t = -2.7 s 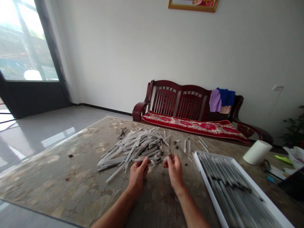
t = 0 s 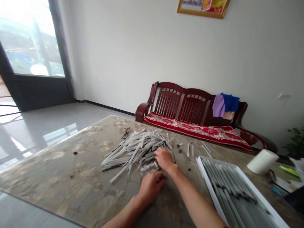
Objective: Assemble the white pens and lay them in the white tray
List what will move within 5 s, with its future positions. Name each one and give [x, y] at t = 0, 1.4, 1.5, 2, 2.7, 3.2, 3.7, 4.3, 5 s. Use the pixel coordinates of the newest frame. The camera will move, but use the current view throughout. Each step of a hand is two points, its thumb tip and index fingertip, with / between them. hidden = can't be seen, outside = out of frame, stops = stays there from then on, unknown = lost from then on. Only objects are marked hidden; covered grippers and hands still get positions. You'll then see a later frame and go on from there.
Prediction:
white pen: hidden [156, 165] [155, 164] [149, 162] [151, 163] [160, 168] [158, 167] [155, 165] [157, 166]
small dark pen tip: hidden hidden hidden hidden hidden hidden hidden [183, 167] [171, 170]
left hand: [163, 181]/[167, 180] [157, 163]/[156, 162] [157, 162]/[156, 163] [151, 158]/[150, 162] [154, 160]/[153, 163] [160, 165]/[158, 167] [159, 165]/[158, 165] [159, 163]/[157, 163] [160, 165]/[158, 164]
right hand: [157, 156]/[155, 156] [194, 161]/[191, 161] [194, 161]/[191, 162] [182, 177]/[176, 175] [184, 181]/[174, 178] [167, 176]/[167, 170] [174, 167]/[169, 167] [183, 169]/[181, 169] [171, 170]/[170, 169]

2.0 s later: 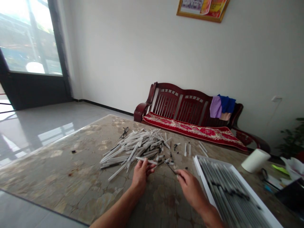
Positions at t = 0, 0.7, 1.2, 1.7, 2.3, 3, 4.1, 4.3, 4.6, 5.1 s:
white pen: [147, 161] [149, 161] [158, 167] [156, 165] [153, 163] [155, 164] stops
small dark pen tip: hidden hidden hidden hidden [180, 166] [168, 168] [167, 169] [167, 169] hidden hidden
left hand: [149, 157]/[148, 161] [152, 158]/[151, 162] [158, 164]/[156, 165] [157, 163]/[156, 164] [157, 161]/[154, 162] [158, 163]/[156, 163] [158, 163]/[156, 165] stops
right hand: [179, 175]/[173, 173] [180, 179]/[171, 176] [165, 173]/[165, 169] [172, 165]/[166, 166] [180, 168]/[178, 168] [168, 168]/[167, 167] [167, 171]/[166, 170] [167, 170]/[166, 170] [168, 168]/[166, 176] [168, 168]/[165, 177]

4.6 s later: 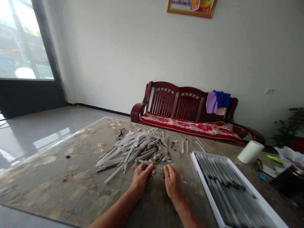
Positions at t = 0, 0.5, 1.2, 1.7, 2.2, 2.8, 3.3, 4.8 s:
white pen: [152, 165] [152, 166] [153, 166] [153, 166] [156, 168] [145, 162] [144, 162] [151, 163]
left hand: [155, 164]/[153, 164] [155, 163]/[154, 165] [156, 164]/[154, 166] [156, 165]/[155, 167] [155, 172]/[157, 166] [146, 160]/[148, 161] [146, 159]/[147, 161] [148, 160]/[149, 166]
right hand: [164, 166]/[163, 174] [165, 166]/[163, 175] [165, 168]/[163, 176] [164, 169]/[163, 179] [167, 171]/[166, 182] [167, 159]/[164, 159] [168, 156]/[165, 155] [164, 165]/[164, 164]

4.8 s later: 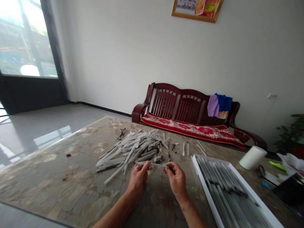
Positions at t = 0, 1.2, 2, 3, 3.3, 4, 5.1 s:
white pen: [152, 165] [153, 166] [161, 167] [233, 206] hidden hidden hidden
pile of white pen parts: [132, 149] [132, 149] [132, 149] [132, 149] [132, 149] [131, 149] [141, 151]
left hand: [149, 162]/[150, 168] [151, 162]/[152, 170] [157, 175]/[157, 172] [155, 191]/[157, 193] [154, 192]/[157, 195] [132, 185]/[139, 172] [147, 185]/[154, 173]
right hand: [165, 167]/[165, 167] [163, 171]/[162, 168] [171, 167]/[171, 167] [229, 201]/[230, 204] [232, 203]/[233, 209] [129, 150]/[130, 141] [175, 165]/[173, 158]

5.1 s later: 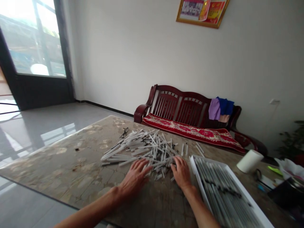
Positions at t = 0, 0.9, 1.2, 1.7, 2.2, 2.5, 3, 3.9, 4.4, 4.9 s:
white pen: hidden [169, 166] [148, 176] [141, 168] [140, 166] [140, 166] [140, 165] [145, 168] stops
small dark pen tip: hidden hidden hidden hidden hidden hidden hidden [177, 176] [168, 171] [160, 172]
left hand: [147, 180]/[154, 170] [154, 176]/[158, 177] [147, 167]/[148, 172] [143, 166]/[143, 166] [139, 163]/[139, 165] [138, 164]/[140, 166] [140, 164]/[140, 166] [146, 168]/[143, 167] [148, 167]/[145, 167] [149, 167]/[145, 168]
right hand: [173, 164]/[172, 157] [171, 167]/[169, 166] [157, 178]/[150, 177] [149, 162]/[148, 160] [169, 166]/[168, 166] [167, 167]/[166, 167] [168, 168]/[167, 168] [178, 176]/[178, 178] [167, 171]/[168, 172] [161, 172]/[162, 172]

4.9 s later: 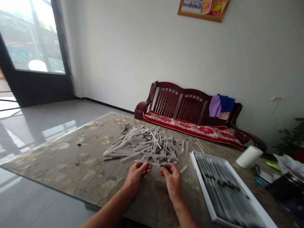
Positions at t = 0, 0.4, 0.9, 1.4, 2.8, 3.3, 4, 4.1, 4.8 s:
right hand: [162, 166]/[163, 166] [162, 167]/[163, 167] [162, 169]/[162, 168] [162, 170]/[161, 170] [162, 168]/[160, 175] [162, 168]/[160, 177] [163, 168]/[161, 178] [164, 168]/[162, 179] [175, 160]/[172, 161]

